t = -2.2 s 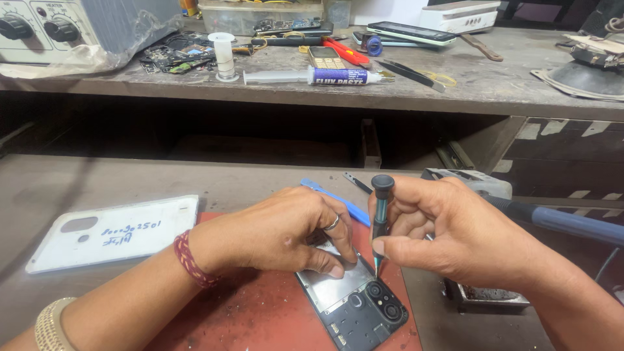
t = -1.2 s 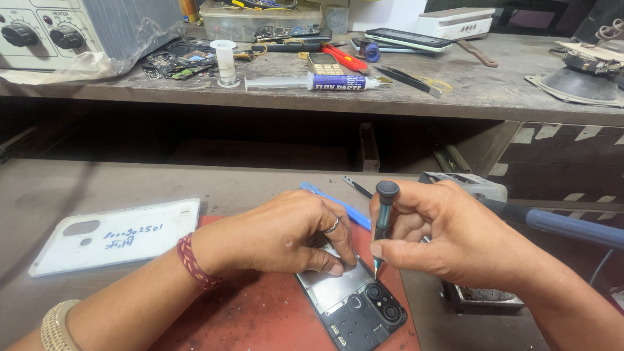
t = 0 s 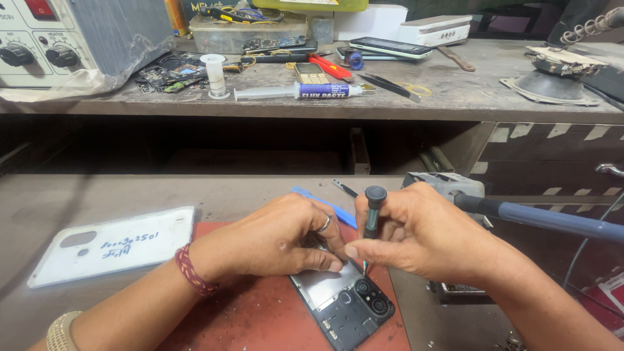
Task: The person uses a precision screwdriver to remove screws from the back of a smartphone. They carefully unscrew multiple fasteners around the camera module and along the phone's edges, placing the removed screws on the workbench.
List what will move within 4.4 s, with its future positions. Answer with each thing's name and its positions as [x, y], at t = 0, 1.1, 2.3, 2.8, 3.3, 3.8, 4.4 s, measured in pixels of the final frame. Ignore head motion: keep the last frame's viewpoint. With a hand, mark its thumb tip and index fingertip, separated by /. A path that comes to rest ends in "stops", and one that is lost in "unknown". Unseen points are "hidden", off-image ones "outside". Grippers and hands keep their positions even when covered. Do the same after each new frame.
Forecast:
left hand: [334, 272]/[339, 261] [371, 213]/[388, 196] [320, 290]/[342, 269] stops
right hand: [354, 253]/[365, 243] [364, 270]/[368, 243] [369, 267]/[366, 252] [374, 267]/[362, 258] [356, 265]/[346, 246] [376, 245]/[355, 241] [372, 261]/[357, 253]

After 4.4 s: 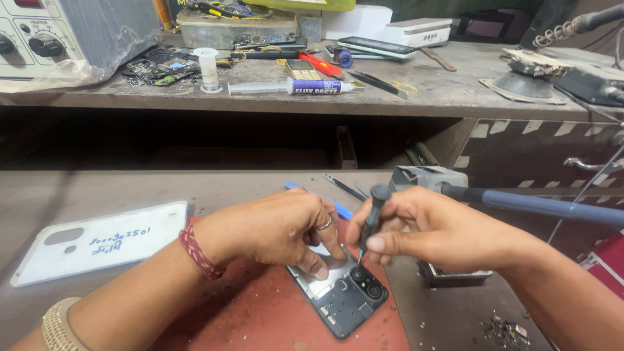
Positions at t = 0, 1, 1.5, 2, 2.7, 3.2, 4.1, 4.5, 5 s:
right hand: [368, 247]/[352, 241] [369, 244]/[362, 229] [359, 250]/[340, 237] [354, 247]/[361, 225] [357, 256]/[363, 241] [367, 250]/[350, 242] [373, 241]/[362, 235] [355, 254]/[354, 241] [354, 252]/[374, 243]

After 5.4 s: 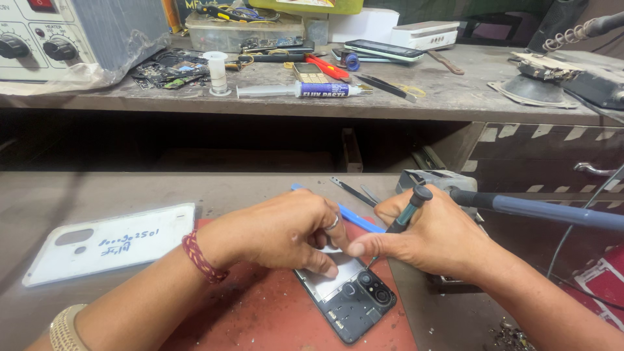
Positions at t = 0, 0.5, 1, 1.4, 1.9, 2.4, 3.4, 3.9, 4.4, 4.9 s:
black and teal precision screwdriver: [399, 225] [392, 220] [381, 222] [377, 224] [380, 224] [375, 222] [379, 227] [373, 221] [362, 202] [311, 224]
left hand: [331, 276]/[343, 251] [378, 208]/[378, 189] [397, 202]/[382, 180] [382, 198]/[390, 180] [359, 211]/[371, 177] [312, 282]/[353, 254] [313, 281]/[354, 255] [315, 282]/[352, 259] [307, 270]/[335, 256] [221, 274]/[240, 265]
right hand: [354, 253]/[412, 236] [343, 242]/[356, 237] [348, 242]/[379, 240] [366, 247]/[349, 228] [373, 240]/[370, 231] [372, 239]/[362, 228] [384, 236]/[361, 234] [360, 236]/[365, 224] [350, 211]/[356, 218] [289, 237]/[306, 234]

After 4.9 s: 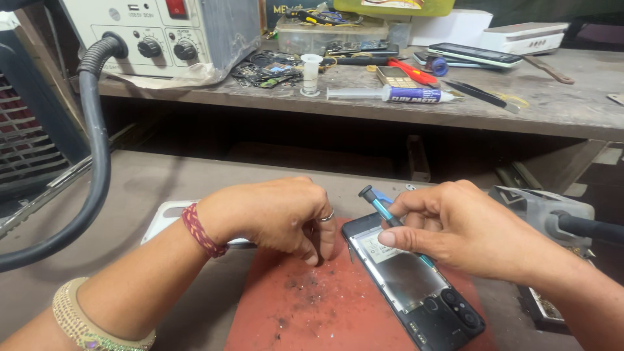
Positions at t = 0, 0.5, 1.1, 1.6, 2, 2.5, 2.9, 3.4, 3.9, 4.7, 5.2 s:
black and teal precision screwdriver: [400, 229] [402, 236] [455, 237] [475, 238] [478, 239] [477, 240] [477, 235] [460, 227] [453, 234] stops
black smartphone with exposed back: [409, 282] [409, 282] [409, 282] [409, 282] [409, 282] [428, 302] stops
left hand: [307, 263]/[325, 258] [322, 270]/[333, 269] [403, 272]/[411, 268] [429, 286]/[437, 285] [427, 289]/[439, 290] [420, 286]/[431, 292] [422, 286]/[448, 289] [412, 297]/[426, 276] [409, 295]/[415, 285] stops
right hand: [377, 238]/[391, 237] [379, 242]/[388, 240] [435, 244]/[448, 248] [460, 244]/[469, 251] [453, 237]/[478, 252] [457, 238]/[482, 256] [458, 231]/[461, 241] [455, 223]/[450, 214] [448, 232]/[440, 229] [448, 233]/[441, 229] [449, 237]/[437, 225]

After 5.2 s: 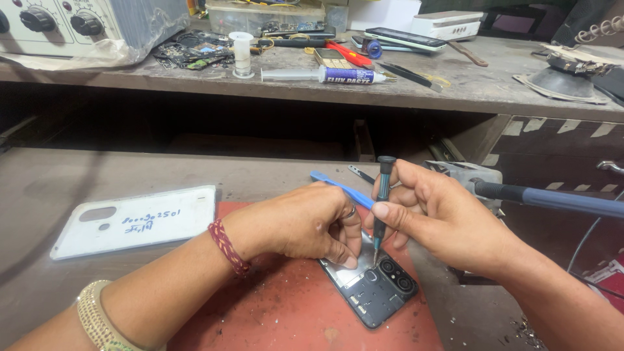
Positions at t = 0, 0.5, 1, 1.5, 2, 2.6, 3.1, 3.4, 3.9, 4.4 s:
black and teal precision screwdriver: [381, 207] [381, 208] [383, 215] [395, 218] [391, 220] [392, 224] [392, 222] [391, 219] [387, 222] [393, 221]
left hand: [346, 268]/[350, 259] [348, 267]/[350, 257] [361, 246]/[352, 225] [397, 215]/[411, 178] [411, 210]/[421, 188] [412, 222]/[410, 183] [404, 206]/[418, 208] [409, 218]/[415, 176] [403, 196]/[435, 198] [399, 197]/[415, 178]
right hand: [377, 209]/[368, 199] [377, 214]/[364, 197] [375, 230]/[371, 223] [388, 240]/[372, 235] [386, 246]/[375, 234] [384, 249]/[374, 243] [392, 243]/[374, 234] [384, 252]/[380, 236] [389, 243]/[377, 234] [393, 249]/[374, 231]

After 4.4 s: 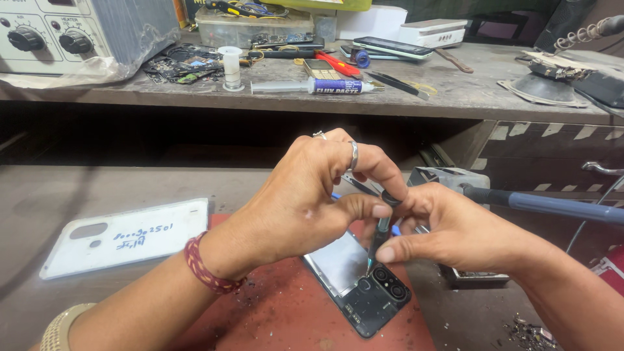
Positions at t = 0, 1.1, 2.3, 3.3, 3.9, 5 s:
left hand: [384, 207]/[399, 188] [378, 219]/[409, 215] [387, 226]/[388, 199] [398, 225]/[383, 197] [393, 227]/[382, 198] [390, 228]/[381, 205]

